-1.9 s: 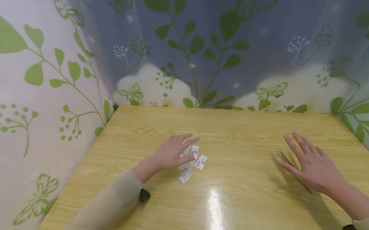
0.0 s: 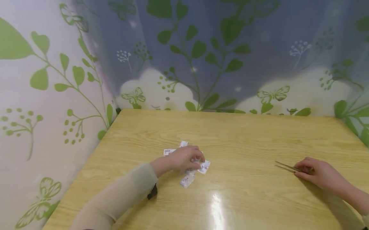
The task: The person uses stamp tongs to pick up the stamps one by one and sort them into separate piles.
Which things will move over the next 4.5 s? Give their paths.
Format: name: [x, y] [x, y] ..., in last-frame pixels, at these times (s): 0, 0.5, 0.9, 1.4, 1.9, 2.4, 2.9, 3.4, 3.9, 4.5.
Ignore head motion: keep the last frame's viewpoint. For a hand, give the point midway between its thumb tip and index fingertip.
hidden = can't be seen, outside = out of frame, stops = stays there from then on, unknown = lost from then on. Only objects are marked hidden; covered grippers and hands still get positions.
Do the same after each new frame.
metal stamp tongs: [291, 169] [281, 160] [256, 153] [233, 159] [224, 163] [222, 162] [224, 161] [234, 162] [232, 162] [232, 166]
white postage stamp with purple print: [205, 167] [205, 167] [205, 167] [205, 167] [205, 167] [205, 167] [206, 165] [218, 165] stops
left hand: [201, 163] [203, 162] [203, 162] [203, 162] [202, 162] [202, 162] [200, 163] [208, 162] [212, 166] [212, 166]
right hand: [288, 169] [279, 162] [252, 153] [228, 159] [222, 163] [221, 163] [223, 162] [235, 162] [231, 161] [233, 165]

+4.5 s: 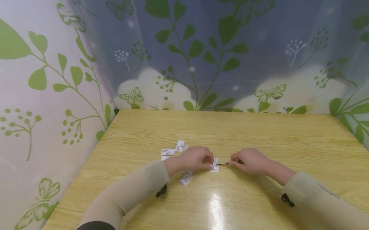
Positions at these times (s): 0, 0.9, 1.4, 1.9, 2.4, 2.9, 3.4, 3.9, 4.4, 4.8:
metal stamp tongs: [230, 164] [238, 136] [234, 129] [232, 126] [232, 127] [233, 128] [238, 129] [225, 146] [220, 150] [216, 152]
white postage stamp with purple print: [214, 165] [221, 137] [220, 129] stops
left hand: [210, 164] [194, 155] stops
right hand: [231, 163] [237, 139] [234, 130] [233, 127] [234, 129] [232, 130] [237, 132] [223, 146] [218, 149] [215, 150]

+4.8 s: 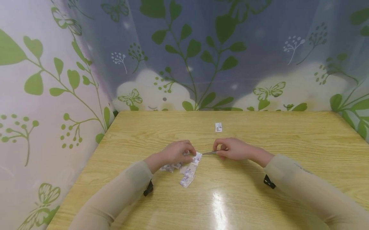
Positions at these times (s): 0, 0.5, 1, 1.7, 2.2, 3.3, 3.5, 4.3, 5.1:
metal stamp tongs: [216, 152] [214, 153] [213, 154] [212, 152] [212, 153] [236, 154] [233, 155] stops
white postage stamp with purple print: [197, 158] [197, 158] [197, 158] [197, 158] [197, 158] [219, 160] stops
left hand: [194, 156] [194, 155] [194, 156] [194, 155] [194, 155] [209, 153] [212, 156] [212, 159] [212, 159]
right hand: [214, 150] [213, 151] [211, 151] [211, 150] [210, 152] [233, 152] [232, 154] stops

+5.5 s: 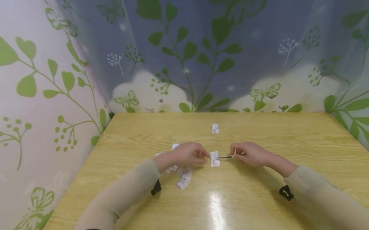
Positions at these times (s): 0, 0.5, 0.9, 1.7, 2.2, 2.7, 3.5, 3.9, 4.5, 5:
metal stamp tongs: [230, 157] [239, 135] [235, 132] [235, 132] [244, 140] [226, 159] [207, 166] [205, 170] [204, 169] [217, 160]
white postage stamp with purple print: [214, 159] [223, 135] [221, 133] stops
beige postage stamp with purple print: [187, 172] [187, 172] [187, 172] [187, 172] [187, 172] [187, 172] [187, 172] [187, 172] [189, 172] [198, 164]
beige postage stamp with purple print: [180, 172] hidden hidden hidden hidden hidden hidden hidden hidden [192, 165]
left hand: [205, 159] [188, 169] stops
right hand: [230, 154] [237, 136] [234, 133] [234, 132] [241, 140] [224, 158] [207, 165] [205, 169] [204, 166] [217, 159]

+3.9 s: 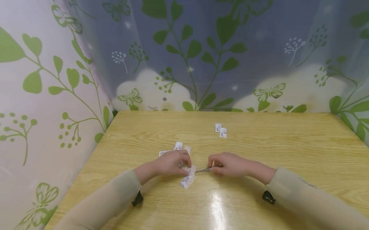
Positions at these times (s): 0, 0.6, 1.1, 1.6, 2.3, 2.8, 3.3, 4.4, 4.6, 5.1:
metal stamp tongs: [208, 169] [207, 168] [221, 159] [220, 166] [212, 163] [212, 161] [235, 157] [236, 169] [236, 170] [237, 156]
beige postage stamp with purple print: [192, 171] [192, 171] [202, 162] [203, 171] [198, 170] [199, 169] [219, 162] [221, 171] [221, 172] [222, 154]
beige postage stamp with purple print: hidden hidden [195, 164] [196, 171] [194, 174] [194, 173] [198, 173] stops
left hand: [190, 169] [190, 169] [189, 168] [191, 167] [191, 168] [191, 168] [199, 162] [216, 167] [216, 167] [197, 165]
right hand: [209, 168] [207, 165] [221, 158] [219, 164] [212, 161] [212, 158] [235, 156] [234, 166] [235, 167] [236, 155]

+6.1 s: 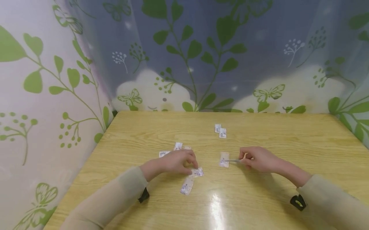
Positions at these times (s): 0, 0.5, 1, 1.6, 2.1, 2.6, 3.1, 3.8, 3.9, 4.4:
metal stamp tongs: [239, 160] [236, 165] [239, 165] [228, 161] [219, 167] [213, 169] [218, 160] [216, 168] [215, 168] [215, 161]
beige postage stamp with purple print: [224, 160] [221, 165] [219, 167] stops
beige postage stamp with purple print: [198, 172] [198, 172] [198, 172] [198, 172] [198, 172] [198, 172] [202, 163] [201, 165] stops
left hand: [194, 168] [194, 168] [194, 168] [195, 168] [194, 168] [194, 168] [195, 162] [198, 161] stops
right hand: [237, 159] [235, 163] [237, 162] [227, 160] [218, 166] [213, 168] [217, 160] [215, 166] [214, 166] [215, 160]

